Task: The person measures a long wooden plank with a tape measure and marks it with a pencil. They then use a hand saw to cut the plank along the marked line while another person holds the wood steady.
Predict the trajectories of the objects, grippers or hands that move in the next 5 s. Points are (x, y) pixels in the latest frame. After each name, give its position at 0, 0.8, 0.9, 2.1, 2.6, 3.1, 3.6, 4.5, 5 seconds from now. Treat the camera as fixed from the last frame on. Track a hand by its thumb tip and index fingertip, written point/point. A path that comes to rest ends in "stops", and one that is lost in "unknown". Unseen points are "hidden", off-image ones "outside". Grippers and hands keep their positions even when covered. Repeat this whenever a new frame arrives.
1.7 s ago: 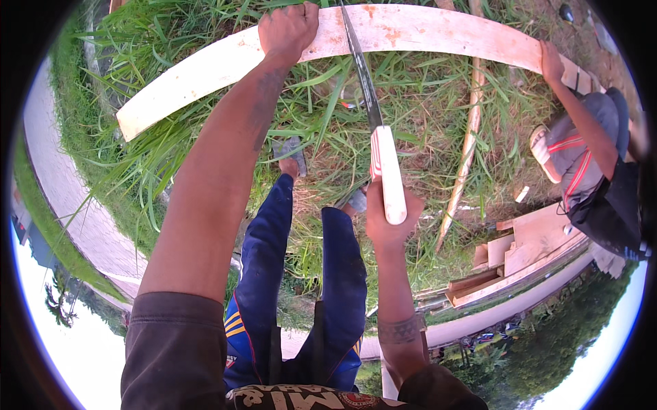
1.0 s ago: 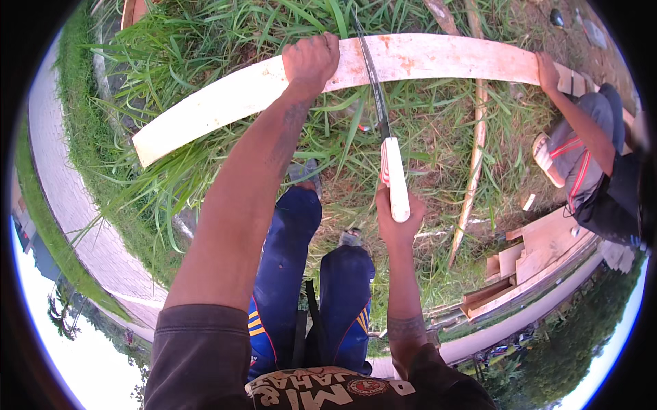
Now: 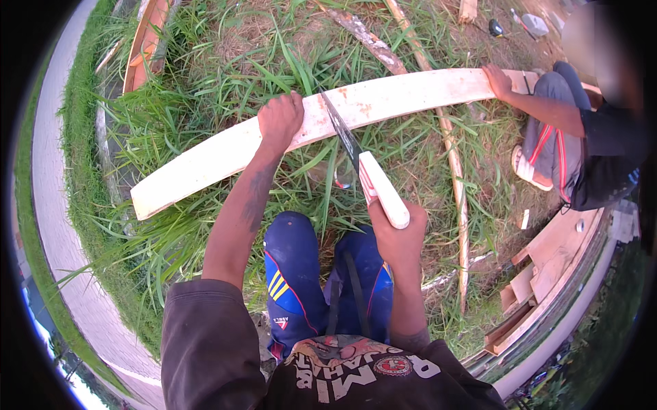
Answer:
hand saw with white and red handle: (359, 159) (370, 220) (364, 193) (359, 167) (358, 153) (375, 188) (382, 182) (357, 175) (368, 211)
left hand: (296, 93)/(289, 109) (305, 139)/(283, 95) (307, 136)/(285, 92) (312, 138)/(294, 94) (312, 130)/(294, 84) (305, 126)/(288, 83) (308, 130)/(288, 85) (306, 129)/(288, 84) (305, 134)/(284, 93)
right hand: (368, 212)/(370, 222) (375, 269)/(377, 272) (370, 251)/(373, 256) (363, 216)/(365, 223) (366, 196)/(365, 200) (387, 228)/(385, 231) (401, 212)/(402, 212) (369, 210)/(369, 214) (372, 250)/(371, 253)

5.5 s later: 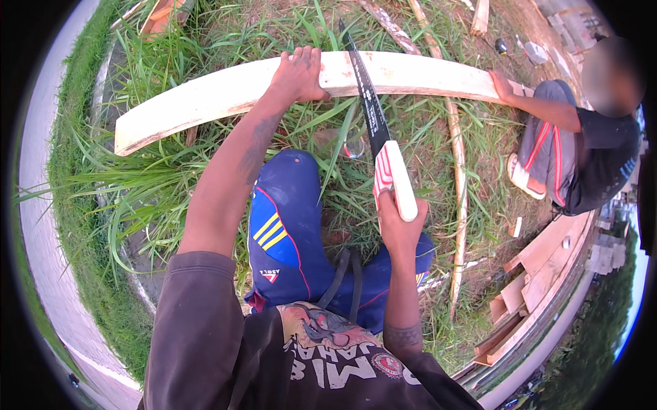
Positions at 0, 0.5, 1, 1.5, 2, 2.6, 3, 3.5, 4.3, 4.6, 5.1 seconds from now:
hand saw with white and red handle: (381, 138) (386, 165) (387, 168) (383, 165) (376, 153) (380, 163) (373, 129) (378, 114) (380, 181) (375, 105) (371, 107)
long wooden plank: (390, 73) (393, 73) (394, 68) (391, 69) (386, 69) (390, 66) (391, 66) (397, 64) (382, 68) (395, 62) (392, 56)
left hand: (324, 95)/(312, 51) (327, 98)/(315, 55) (327, 95)/(315, 52) (330, 92)/(317, 48) (325, 91)/(313, 49) (327, 91)/(317, 50) (332, 87)/(323, 45) (335, 87)/(324, 44) (322, 88)/(311, 47) (328, 86)/(320, 43) (328, 85)/(322, 43)
right hand: (383, 187)/(379, 191) (387, 209)/(384, 216) (386, 214)/(383, 220) (383, 209)/(380, 215) (378, 199)/(375, 205) (380, 222)/(378, 228) (383, 178)/(379, 184) (379, 164)/(376, 174) (380, 221)/(376, 223) (371, 149)/(369, 158) (367, 160)/(366, 170)

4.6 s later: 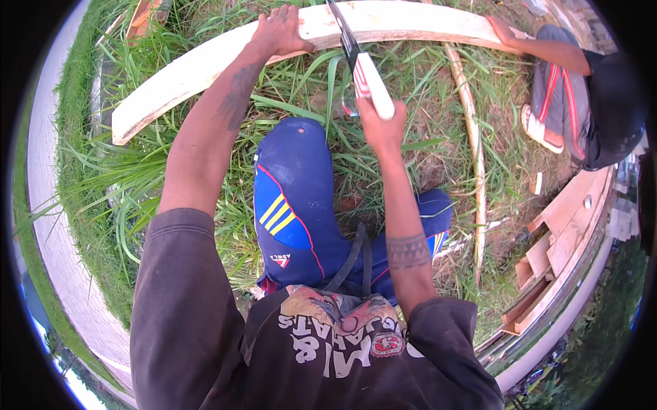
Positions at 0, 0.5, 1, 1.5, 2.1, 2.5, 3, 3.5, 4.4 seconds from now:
hand saw with white and red handle: (354, 56) (351, 60) (350, 44) (361, 103) (364, 94) (346, 72) (353, 156) (435, 226) (538, 232)
long wooden plank: (375, 20) (370, 15) (374, 24) (369, 25) (376, 18) (376, 22) (423, 25) (423, 25) (428, 29)
left hand: (307, 51)/(290, 12) (307, 50)/(293, 12) (308, 44)/(293, 6) (302, 51)/(288, 10) (295, 45)/(285, 5) (296, 56)/(287, 13) (283, 73)/(275, 33) (279, 82)/(267, 43) (294, 20)/(297, 24)
right hand: (359, 102)/(359, 112) (357, 114)/(358, 125) (354, 86)/(355, 95) (372, 152)/(370, 155) (369, 147)/(369, 149) (347, 121)/(350, 125) (353, 203)/(356, 203) (426, 286)/(423, 290) (545, 254)/(541, 254)

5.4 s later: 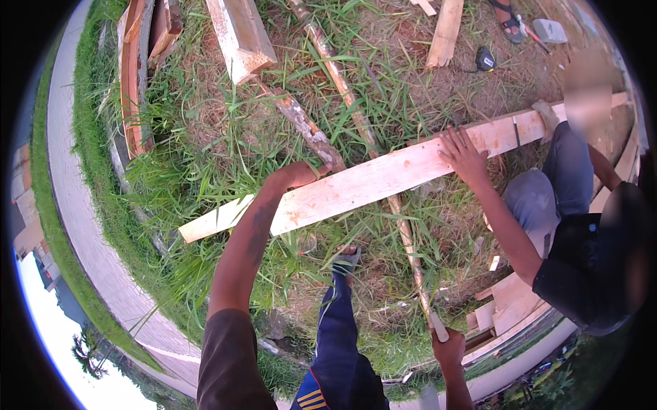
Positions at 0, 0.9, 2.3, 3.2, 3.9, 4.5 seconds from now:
hand saw with white and red handle: (435, 323) (422, 325) (484, 353) (476, 356) (443, 314) (369, 311)
long wooden plank: (400, 171) (462, 142) hidden hidden hidden hidden
left hand: (334, 168)/(320, 178) (296, 177)/(284, 175) (367, 387)/(359, 371) (345, 372)/(358, 375) (342, 379)/(356, 382) (373, 349)/(370, 337)
right hand: (432, 332)/(439, 338) (418, 331)/(422, 332) (478, 360)/(478, 358) (473, 366)/(474, 361) (435, 374)/(438, 361) (368, 401)/(367, 384)

